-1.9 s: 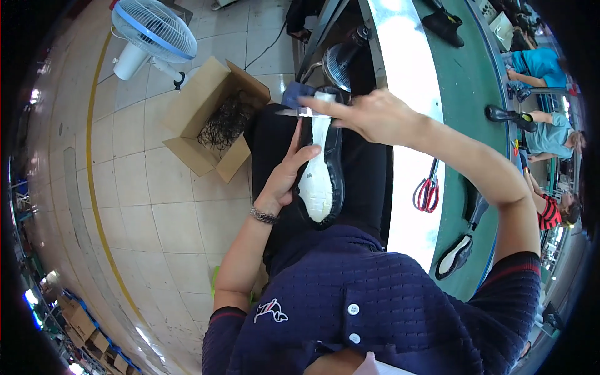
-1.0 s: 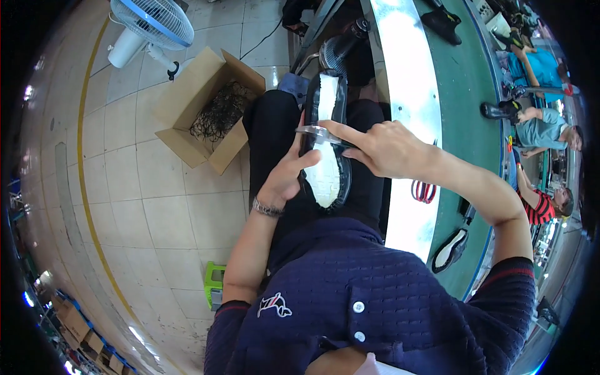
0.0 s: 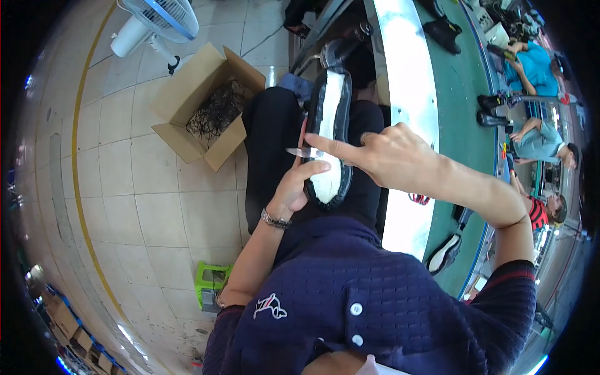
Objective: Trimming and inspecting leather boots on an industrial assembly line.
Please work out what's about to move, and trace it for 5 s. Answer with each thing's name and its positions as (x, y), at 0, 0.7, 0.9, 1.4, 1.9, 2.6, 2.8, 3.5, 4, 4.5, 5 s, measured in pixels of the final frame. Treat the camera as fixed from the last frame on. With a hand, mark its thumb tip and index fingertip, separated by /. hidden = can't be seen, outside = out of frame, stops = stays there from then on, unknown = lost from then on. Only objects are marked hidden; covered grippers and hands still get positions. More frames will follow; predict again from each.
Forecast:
black leather ankle boot: (329, 136) (328, 133) (328, 133) (322, 142) (332, 140) (352, 174) (358, 182) (355, 170) (323, 151) (349, 147) (361, 130)
green-handled lasting pliers: (336, 154) (332, 179) (324, 208) (339, 109) (426, 132) (391, 210) (393, 215) (389, 195) (410, 165) (426, 161) (426, 161)
left hand: (324, 165)/(325, 142) (330, 192)/(327, 166) (332, 199)/(330, 179) (321, 171)/(309, 137) (341, 173)/(326, 119) (356, 164)/(339, 138) (371, 157)/(354, 149) (367, 140)/(357, 143) (313, 95)/(324, 105) (289, 87)/(323, 88) (379, 142)/(350, 107)
right hand: (358, 156)/(303, 129) (355, 185)/(305, 170) (347, 197)/(302, 187) (347, 134)/(322, 89) (420, 138)/(405, 129) (378, 201)/(370, 226) (378, 207)/(384, 237) (372, 196)/(389, 213) (408, 168)/(409, 154) (385, 217)/(370, 162) (370, 208)/(379, 157)

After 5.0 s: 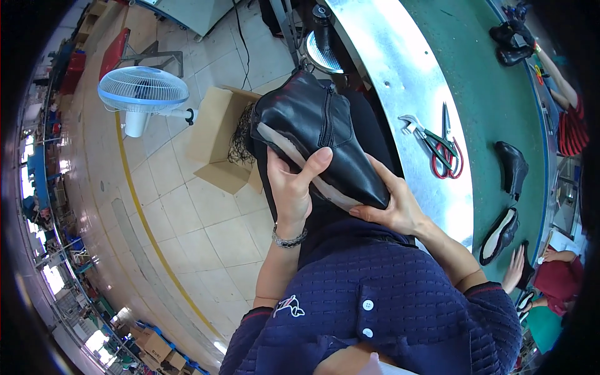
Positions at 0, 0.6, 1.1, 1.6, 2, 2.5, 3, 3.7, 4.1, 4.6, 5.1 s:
black leather ankle boot: (317, 141) (353, 111) (384, 90) (418, 86) (438, 91) (436, 90) (430, 107) (450, 123) (430, 149) (447, 141) (437, 153)
left hand: (328, 151)/(298, 124) (354, 159)/(323, 119) (382, 138)/(370, 80) (388, 123)/(392, 73) (413, 128)/(417, 100) (419, 132)/(411, 102) (416, 128)/(380, 57) (444, 138)/(423, 93) (409, 203)/(448, 162) (421, 200)/(452, 182) (400, 200)/(415, 191)
right hand: (354, 214)/(360, 153) (354, 156)/(352, 111) (367, 128)/(374, 96) (430, 111)/(447, 72) (420, 135)/(428, 106) (426, 123)/(441, 77) (439, 124)/(436, 77) (474, 118)/(458, 105) (433, 91)/(417, 82) (434, 85)/(422, 67) (414, 89)/(404, 88)

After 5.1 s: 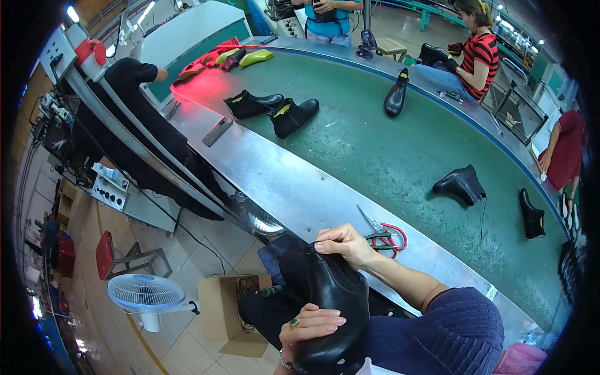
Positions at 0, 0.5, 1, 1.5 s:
black leather ankle boot: (333, 300) (315, 270) (404, 172) (419, 168)
left hand: (326, 336)/(334, 326) (342, 311)/(357, 294) (326, 298)/(322, 283) (323, 301)/(319, 288)
right hand: (318, 247)/(312, 251) (316, 266)/(315, 258) (413, 164)/(403, 171) (304, 140)/(306, 130)

